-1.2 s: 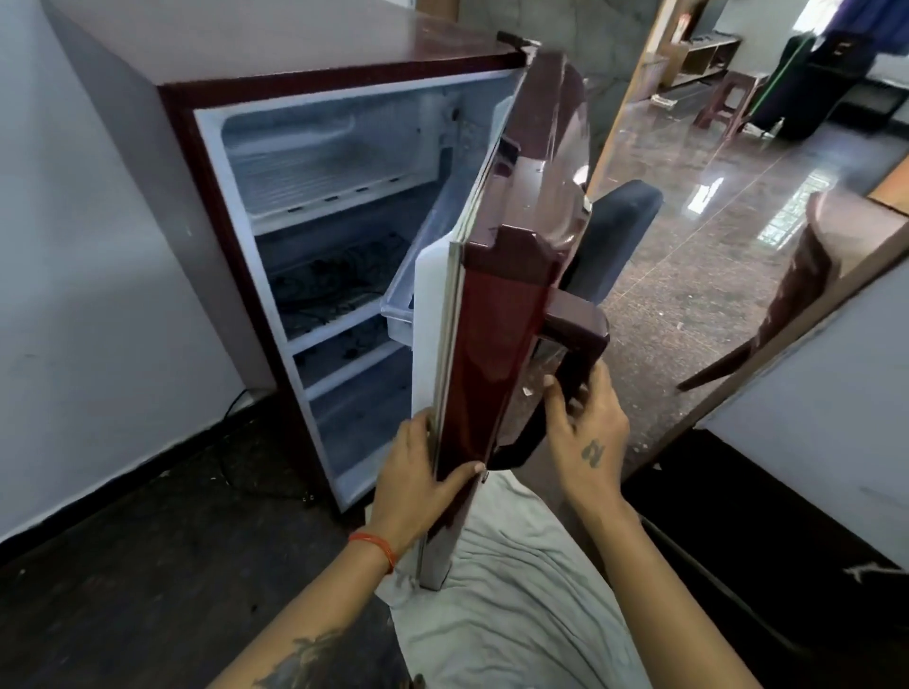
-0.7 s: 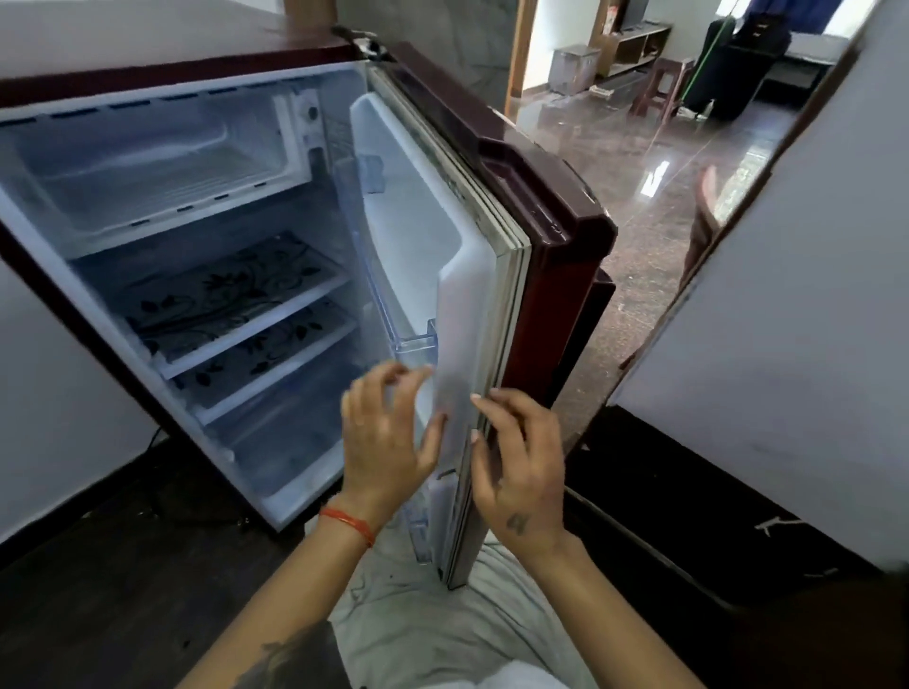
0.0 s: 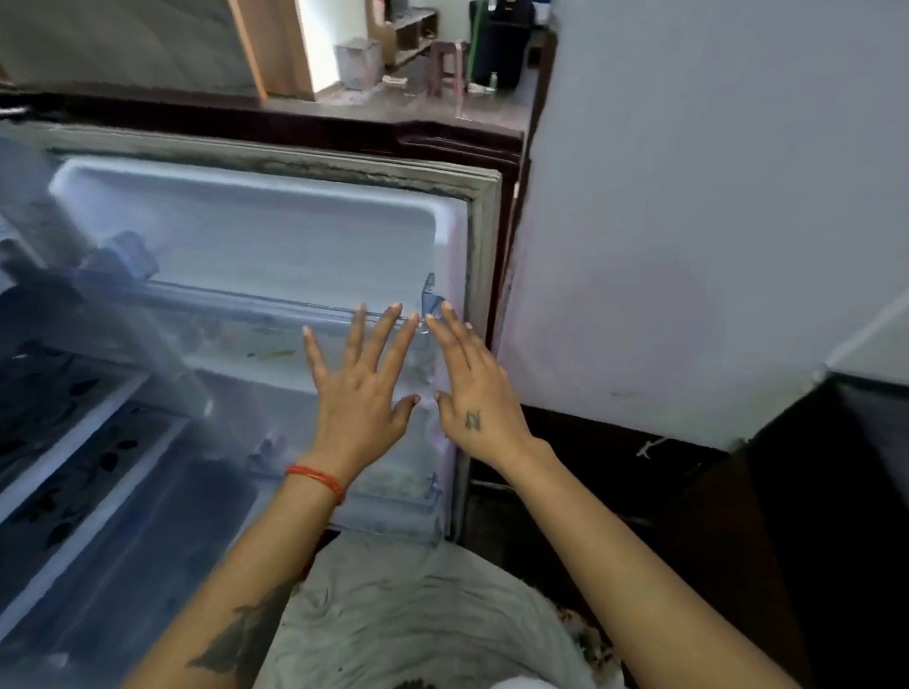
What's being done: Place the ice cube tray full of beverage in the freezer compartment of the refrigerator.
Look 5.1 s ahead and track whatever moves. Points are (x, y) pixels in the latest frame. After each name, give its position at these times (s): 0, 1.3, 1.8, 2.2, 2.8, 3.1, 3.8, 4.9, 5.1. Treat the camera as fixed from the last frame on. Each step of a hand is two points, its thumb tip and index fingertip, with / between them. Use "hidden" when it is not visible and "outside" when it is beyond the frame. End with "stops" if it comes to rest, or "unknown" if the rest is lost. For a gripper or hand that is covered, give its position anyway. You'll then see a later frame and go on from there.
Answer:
maroon refrigerator door: (284, 327) (446, 386) stops
white ice cube tray with orange beverage: hidden outside outside outside outside outside (818, 648) (159, 455) (76, 456)
left hand: (413, 401)/(408, 317) (690, 487)/(697, 432) outside outside outside outside (661, 538)/(658, 525) (33, 553)/(38, 547) outside
right hand: (442, 386)/(433, 312) (715, 490)/(771, 462) unknown

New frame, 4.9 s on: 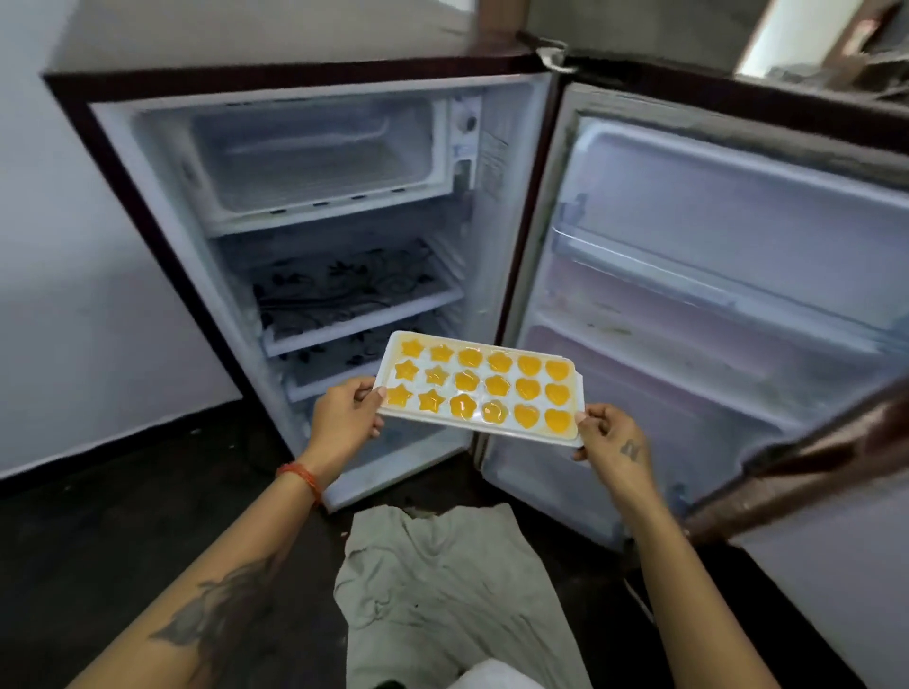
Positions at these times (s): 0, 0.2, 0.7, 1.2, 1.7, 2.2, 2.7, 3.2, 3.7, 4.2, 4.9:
maroon refrigerator door: (696, 313) (696, 313) (696, 313) (696, 313) (696, 313) (696, 313) (696, 313) (777, 345) (809, 390) (534, 463) (160, 323)
white ice cube tray with orange beverage: (481, 386) (438, 348) (361, 247) (335, 180) (329, 170) (329, 170) (323, 172) (323, 172) (323, 172) (323, 172) hidden
left hand: (378, 388)/(379, 384) (339, 361)/(340, 359) (261, 262)/(262, 262) (253, 198)/(264, 208) (253, 186)/(267, 196) (274, 193)/(249, 183) (471, 336)/(464, 314) (646, 440)/(654, 377) (642, 431)/(704, 331) (441, 397)/(465, 356) (237, 387)/(168, 324)
right hand: (579, 409)/(576, 416) (533, 354)/(529, 359) (447, 237)/(444, 246) (412, 170)/(404, 171) (400, 165)/(398, 163) (410, 163)/(407, 162) (552, 288)/(556, 258) (768, 356)/(805, 304) (672, 415)/(717, 347) (454, 537)/(430, 481) (226, 377)/(220, 290)

